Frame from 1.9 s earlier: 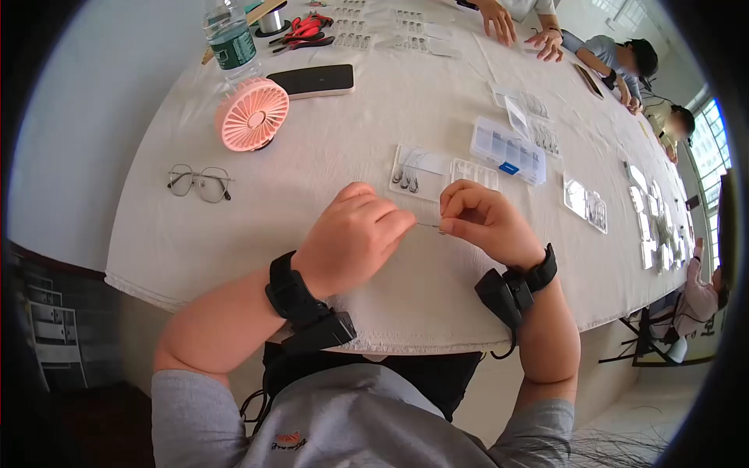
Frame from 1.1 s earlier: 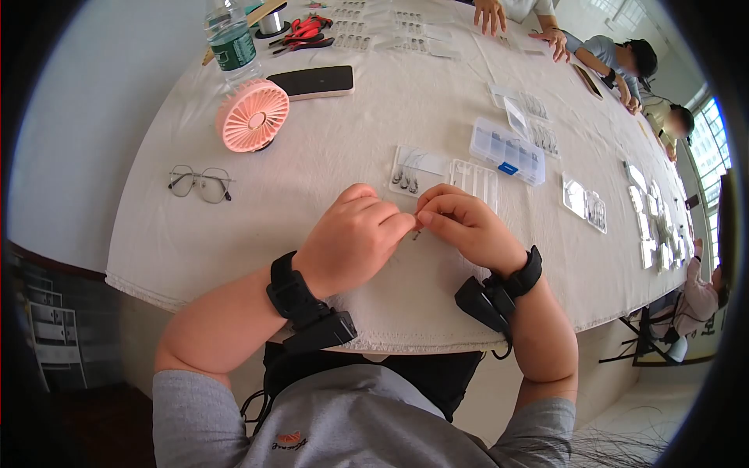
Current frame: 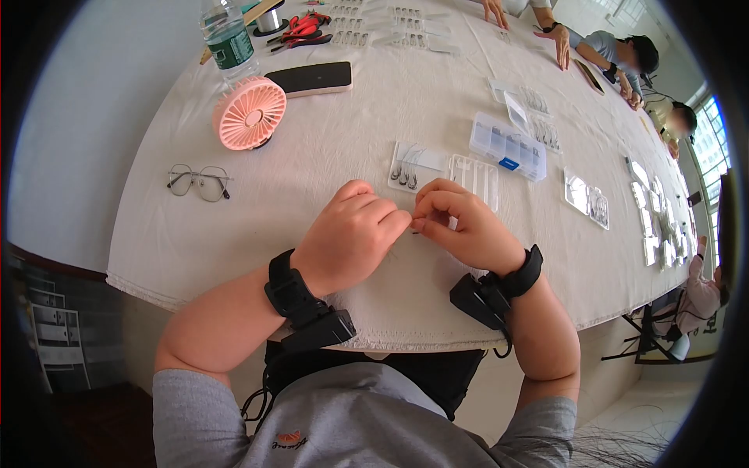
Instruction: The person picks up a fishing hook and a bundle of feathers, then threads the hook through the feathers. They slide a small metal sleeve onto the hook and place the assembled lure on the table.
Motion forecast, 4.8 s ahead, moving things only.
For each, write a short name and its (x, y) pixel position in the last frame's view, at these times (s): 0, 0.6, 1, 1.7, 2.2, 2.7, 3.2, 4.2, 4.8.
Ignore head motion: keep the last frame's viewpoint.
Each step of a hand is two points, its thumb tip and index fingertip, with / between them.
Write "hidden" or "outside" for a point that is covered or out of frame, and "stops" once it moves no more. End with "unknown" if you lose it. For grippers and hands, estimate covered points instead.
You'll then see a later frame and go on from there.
slim blue-tipped needle tool: hidden hidden hidden (391, 229) (392, 228) (393, 229) (393, 213) (405, 217) (402, 227)
left hand: (391, 231)/(397, 225) (391, 229)/(398, 222) (393, 229)/(398, 215) (379, 225)/(382, 216) (382, 221)/(382, 215) (390, 218)/(394, 212) (392, 218)/(404, 196) (399, 220)/(395, 213) (401, 219)/(396, 212)

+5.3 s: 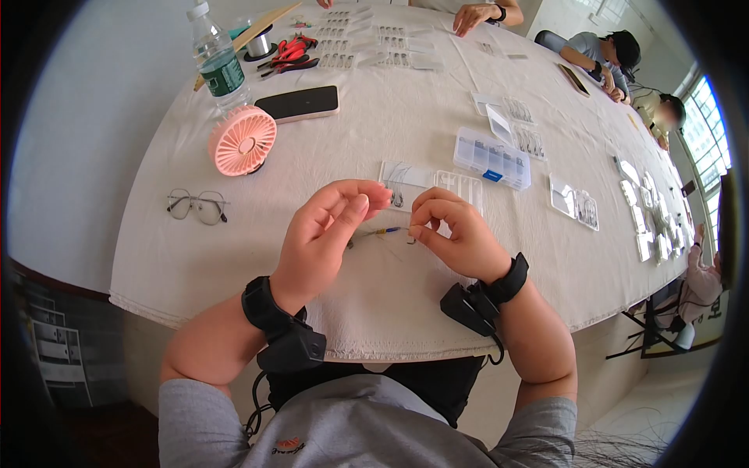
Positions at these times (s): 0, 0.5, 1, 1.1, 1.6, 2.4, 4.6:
slim blue-tipped needle tool: (379, 232) (379, 232) (379, 232) (379, 232) (379, 232) (379, 232) (383, 255)
left hand: (361, 203)/(378, 187) (285, 183)/(379, 168) (321, 198)/(357, 209) (301, 184)/(358, 178) unknown

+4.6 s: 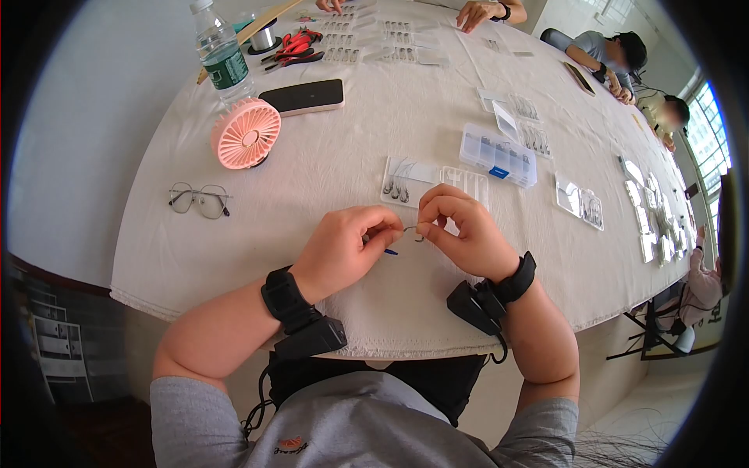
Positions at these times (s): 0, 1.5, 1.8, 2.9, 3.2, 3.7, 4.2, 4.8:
fishing hook with thin cord: (417, 233) (420, 233) (418, 233) (409, 238) (417, 249) (416, 249) (415, 246) (417, 238)
slim blue-tipped needle tool: (389, 250) (405, 253) (391, 258) hidden hidden hidden hidden (387, 252)
right hand: (424, 230)/(427, 228) (424, 231)/(427, 228) (424, 233)/(426, 229) (420, 220)/(412, 232) (417, 224)/(411, 246) stops

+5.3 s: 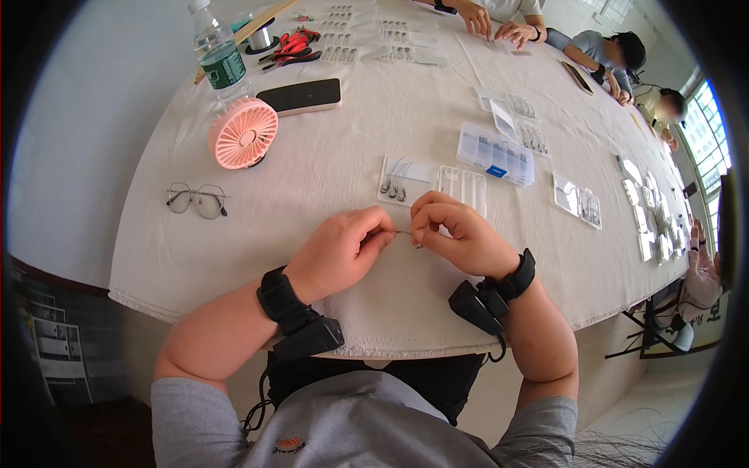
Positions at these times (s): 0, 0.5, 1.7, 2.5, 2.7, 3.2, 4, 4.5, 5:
fishing hook with thin cord: (414, 239) (415, 239) (410, 239) (400, 234) (399, 237) (395, 238) (405, 232) (402, 226) (401, 224)

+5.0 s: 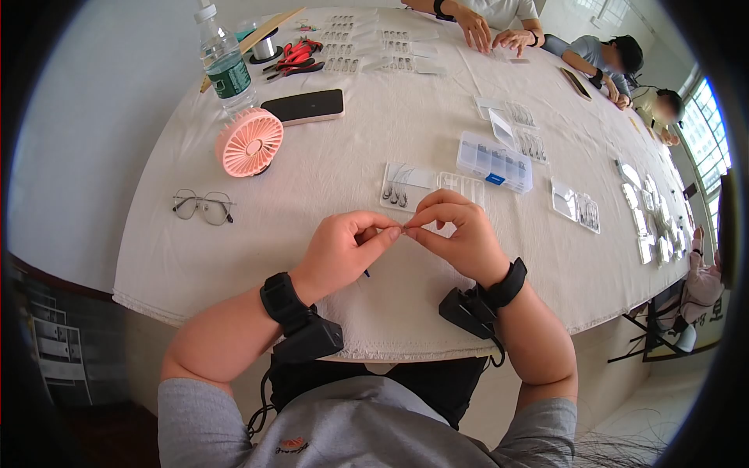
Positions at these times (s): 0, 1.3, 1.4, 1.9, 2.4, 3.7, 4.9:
fishing hook with thin cord: (403, 230) (409, 242) (409, 244) (409, 240) (410, 237) (409, 241) (418, 225)
slim blue-tipped needle tool: (366, 273) hidden hidden hidden hidden hidden (376, 239)
left hand: (393, 235)/(394, 232) (397, 246)/(398, 238) (398, 247)/(399, 238) (396, 242)/(399, 235) (396, 237)/(397, 232) (393, 238)/(398, 232) (383, 223)/(381, 218)
right hand: (411, 235)/(409, 226) (416, 245)/(418, 242) (417, 246)/(418, 244) (413, 241)/(414, 241) (416, 237)/(415, 240) (412, 238)/(409, 240) (427, 227)/(428, 227)

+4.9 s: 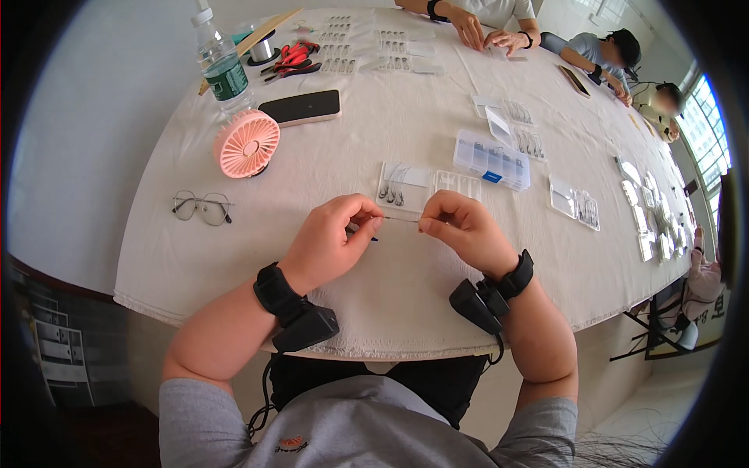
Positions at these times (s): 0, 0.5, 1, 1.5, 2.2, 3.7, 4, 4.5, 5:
slim blue-tipped needle tool: (371, 238) (364, 239) (356, 240) (367, 248) (371, 252) hidden hidden hidden hidden
left hand: (378, 222)/(376, 217) (379, 220)/(376, 217) (349, 192)/(382, 201) (378, 227)/(377, 226) (380, 219)/(380, 223) (376, 223)/(377, 220) (377, 222)/(378, 221) (379, 224)/(380, 221) (387, 227)/(384, 225)

